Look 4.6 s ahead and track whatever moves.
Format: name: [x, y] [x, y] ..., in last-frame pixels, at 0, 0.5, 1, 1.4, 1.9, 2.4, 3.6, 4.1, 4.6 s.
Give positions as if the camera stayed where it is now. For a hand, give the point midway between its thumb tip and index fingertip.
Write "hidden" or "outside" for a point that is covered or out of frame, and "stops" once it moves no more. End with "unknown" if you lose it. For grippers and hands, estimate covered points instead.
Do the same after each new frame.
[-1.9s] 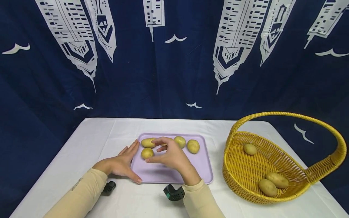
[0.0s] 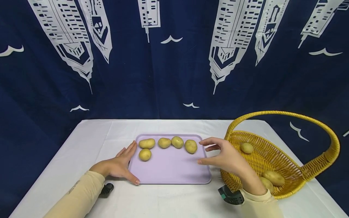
right hand: [202, 153] [230, 153] [249, 148] [251, 143] [251, 146] [247, 147] [246, 150] [243, 151] [243, 147]

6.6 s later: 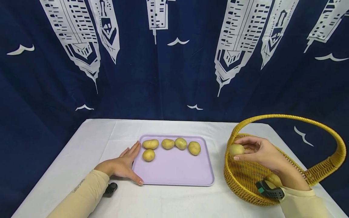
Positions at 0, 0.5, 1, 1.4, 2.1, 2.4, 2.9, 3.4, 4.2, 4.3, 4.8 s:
small round yellow potato: [236, 150] [230, 150] [212, 154] [199, 155] [184, 155] [175, 156] [168, 158] [164, 158] [168, 158] stops
right hand: [239, 150] [232, 150] [215, 155] [202, 156] [186, 156] [177, 157] [170, 158] [167, 159] [168, 159] stops

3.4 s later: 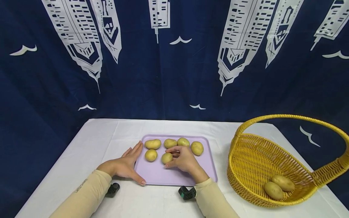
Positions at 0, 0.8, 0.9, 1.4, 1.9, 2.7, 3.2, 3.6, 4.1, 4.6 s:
right hand: [169, 159] [171, 159] [171, 160] [172, 157] [176, 156] [201, 165] [229, 170] [260, 171] [275, 175] [276, 181]

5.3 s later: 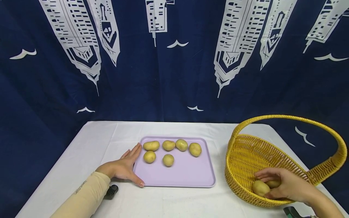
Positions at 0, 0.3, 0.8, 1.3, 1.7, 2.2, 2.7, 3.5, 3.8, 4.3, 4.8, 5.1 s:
oval yellow potato: [261, 188] [260, 189] [258, 187] [258, 180] [256, 175] [248, 166] [232, 160] [206, 159] [199, 158] [190, 156] [186, 155] [184, 156]
right hand: [264, 186] [262, 188] [261, 188] [260, 180] [259, 174] [250, 167] [235, 160] [209, 159] [202, 158] [193, 155] [189, 155] [187, 156]

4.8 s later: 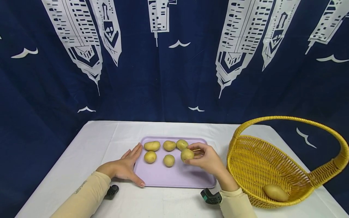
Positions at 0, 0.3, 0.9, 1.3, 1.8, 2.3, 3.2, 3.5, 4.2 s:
right hand: [190, 156] [188, 156] [186, 159] [186, 159] [186, 160] [186, 160] [191, 153] [193, 153] [222, 160]

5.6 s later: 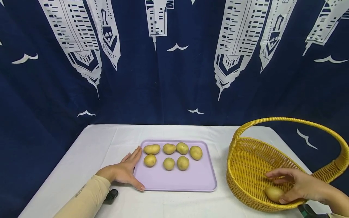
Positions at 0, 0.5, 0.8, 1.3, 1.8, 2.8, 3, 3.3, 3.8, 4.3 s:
long yellow potato: [276, 194] [275, 194] [271, 189] [273, 183] [264, 174] [220, 166] [212, 165] [205, 165] [200, 165] [199, 166]
right hand: [277, 187] [275, 192] [272, 189] [273, 181] [263, 173] [220, 167] [213, 167] [205, 166] [200, 165] [199, 166]

